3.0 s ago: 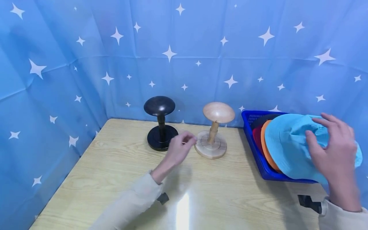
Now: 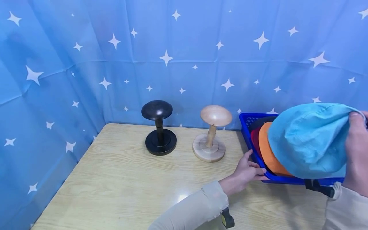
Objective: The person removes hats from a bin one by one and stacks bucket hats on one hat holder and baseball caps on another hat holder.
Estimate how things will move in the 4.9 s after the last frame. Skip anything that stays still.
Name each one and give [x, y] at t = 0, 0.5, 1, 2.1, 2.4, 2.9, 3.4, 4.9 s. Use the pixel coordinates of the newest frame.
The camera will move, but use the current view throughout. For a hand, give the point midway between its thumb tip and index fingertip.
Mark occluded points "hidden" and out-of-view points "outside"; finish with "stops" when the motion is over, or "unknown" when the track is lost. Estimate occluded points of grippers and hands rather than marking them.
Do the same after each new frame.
light blue bucket hat: hidden [314, 127] [306, 117] [257, 120] [237, 120] [221, 125] [211, 132] [215, 128]
left hand: [265, 160] [265, 160] [263, 160] [224, 131] [208, 124] [197, 124] [186, 123] [189, 124]

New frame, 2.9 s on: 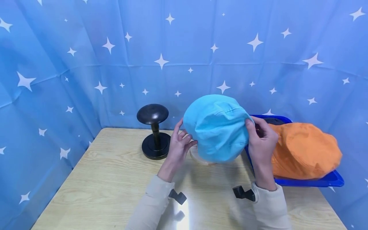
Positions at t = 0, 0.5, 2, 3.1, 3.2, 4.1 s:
light blue bucket hat: [217, 128] [207, 135] [211, 130] [211, 130] [211, 130] [209, 134]
left hand: [193, 127] [182, 126] [185, 127] [187, 129] [187, 129] [187, 133]
right hand: [252, 119] [240, 129] [242, 128] [242, 129] [241, 130] [236, 134]

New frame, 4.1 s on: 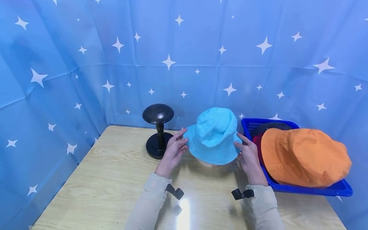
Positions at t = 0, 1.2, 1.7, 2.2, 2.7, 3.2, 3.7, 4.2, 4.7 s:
left hand: [192, 134] [191, 137] [191, 138] [190, 138] [189, 135] [215, 145] [227, 174] [220, 170] [217, 168]
right hand: [241, 137] [238, 140] [238, 142] [240, 141] [244, 135] [271, 132] [312, 141] [311, 153] [310, 155]

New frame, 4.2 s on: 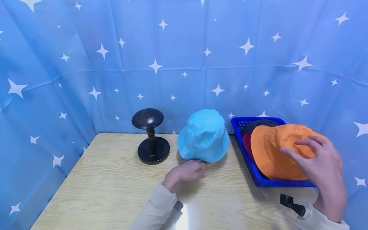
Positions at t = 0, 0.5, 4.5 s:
orange bucket hat: [286, 151] [286, 151] [299, 153]
right hand: [295, 147] [294, 149] [344, 144]

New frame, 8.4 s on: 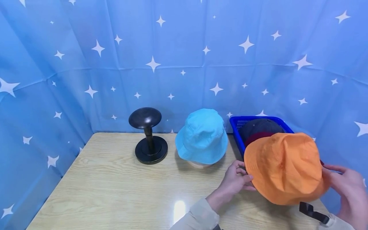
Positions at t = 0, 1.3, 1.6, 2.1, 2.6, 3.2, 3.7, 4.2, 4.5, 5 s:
orange bucket hat: [285, 168] [212, 125] [206, 125] [205, 127] [205, 129] [204, 134] stops
left hand: [256, 172] [188, 129] [182, 128] [181, 129] [185, 131] [186, 137] stops

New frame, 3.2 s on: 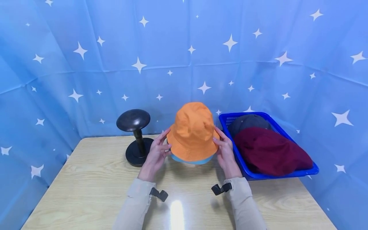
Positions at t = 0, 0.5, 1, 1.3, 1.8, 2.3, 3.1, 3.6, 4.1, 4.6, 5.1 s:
maroon bucket hat: [271, 151] [271, 151] [271, 151] [271, 151] [271, 151] [271, 151] [263, 147] [271, 137] [272, 141] [250, 153] [258, 160]
left hand: [176, 136] [176, 140] [178, 141] [176, 141] [176, 139] [215, 153] [250, 174] [250, 175] [249, 175] [233, 157] [231, 159]
right hand: [219, 132] [217, 134] [216, 135] [217, 136] [219, 133] [263, 137] [292, 132] [321, 128] [334, 126] [288, 124] [298, 152]

